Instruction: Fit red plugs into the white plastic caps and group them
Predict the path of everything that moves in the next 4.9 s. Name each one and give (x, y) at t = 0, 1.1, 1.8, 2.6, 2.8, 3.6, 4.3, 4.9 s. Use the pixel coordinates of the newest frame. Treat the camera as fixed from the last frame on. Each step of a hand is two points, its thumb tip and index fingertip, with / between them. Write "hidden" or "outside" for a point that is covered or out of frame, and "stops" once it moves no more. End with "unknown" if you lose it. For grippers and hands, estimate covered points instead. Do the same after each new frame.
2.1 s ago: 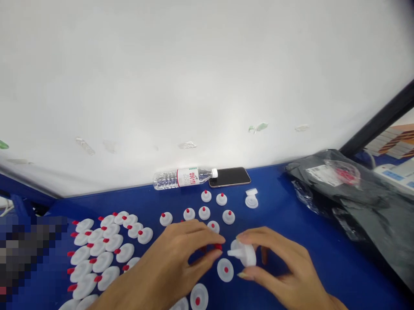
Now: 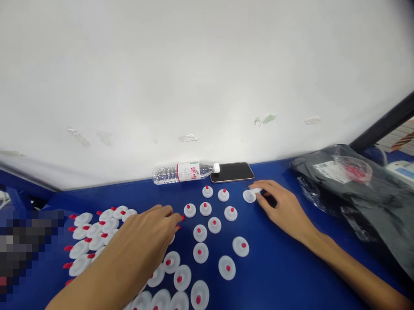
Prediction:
white plastic cap: (256, 191) (255, 206) (248, 245) (216, 242) (217, 252) (214, 250) stops
white plastic cap: (249, 196) (249, 196) (249, 196) (249, 196) (249, 196) (258, 199) (258, 204) (249, 256)
small red plug: hidden hidden (234, 245) hidden hidden (214, 249) stops
small red plug: (182, 219) (182, 219) (182, 219) (182, 219) (182, 219) hidden hidden (233, 257)
left hand: (167, 227)/(178, 232) (193, 223)/(204, 227) (228, 250)/(245, 253) (194, 246)/(211, 258) (188, 254)/(210, 262) unknown
right hand: (257, 193)/(250, 189) (254, 203)/(262, 210) (245, 269)/(243, 241) (274, 194)/(268, 201) (264, 196)/(257, 191) (254, 204)/(252, 192) (255, 204)/(250, 196) (243, 283)/(242, 250)

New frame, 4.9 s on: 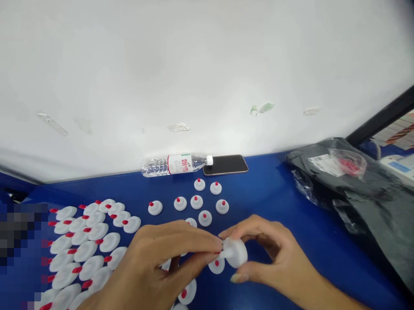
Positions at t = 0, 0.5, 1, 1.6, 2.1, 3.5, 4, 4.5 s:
white plastic cap: (234, 252) (236, 256) (245, 252) (241, 203) (234, 218) stops
small red plug: (219, 251) hidden hidden hidden (237, 216) stops
white cap with red plug: (155, 207) (155, 207) (155, 207) (155, 207) (155, 207) (165, 208) (166, 207) (172, 207)
white cap with red plug: hidden hidden hidden outside outside (170, 305) stops
white cap with red plug: hidden hidden hidden (166, 277) (166, 277) (173, 274) stops
white cap with red plug: hidden hidden hidden (139, 309) (139, 309) (148, 309) stops
left hand: (214, 249)/(233, 252) (217, 259)/(237, 268) (223, 274)/(233, 243) (63, 152)/(87, 159) (27, 217)/(32, 205) (105, 214)/(109, 199) (119, 182)/(126, 174) (122, 191)/(131, 181)
right hand: (227, 279)/(228, 244) (227, 289)/(235, 248) (240, 278)/(237, 248) (236, 207)/(241, 203) (243, 210)/(232, 211) (257, 200)/(238, 200) stops

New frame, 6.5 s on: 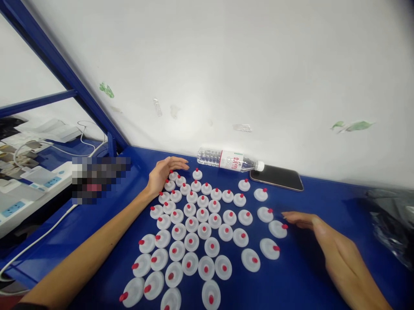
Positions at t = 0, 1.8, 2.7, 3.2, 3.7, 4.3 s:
white plastic cap: (225, 232) (225, 232) (225, 232) (239, 232) stops
white plastic cap: (241, 237) (241, 237) (241, 237) (258, 244) stops
white plastic cap: (278, 228) (278, 228) (279, 228) (271, 234) stops
small red plug: (226, 231) (226, 231) (226, 231) (242, 231) stops
small red plug: (243, 236) (243, 236) (243, 236) (261, 244) stops
white cap with red plug: (223, 267) (223, 267) (223, 267) (249, 277) stops
white cap with red plug: (206, 268) (206, 268) (206, 268) (229, 269) stops
white cap with red plug: (212, 247) (212, 247) (212, 247) (242, 252) stops
white cap with red plug: (190, 263) (190, 263) (190, 263) (203, 259) (215, 254) (215, 254)
left hand: (181, 161)/(186, 157) (144, 241)/(133, 213) unknown
right hand: (312, 223)/(288, 220) (308, 228)/(286, 217) (279, 258)/(277, 215) (274, 271)/(274, 221) (282, 253)/(280, 212) (293, 237)/(286, 204)

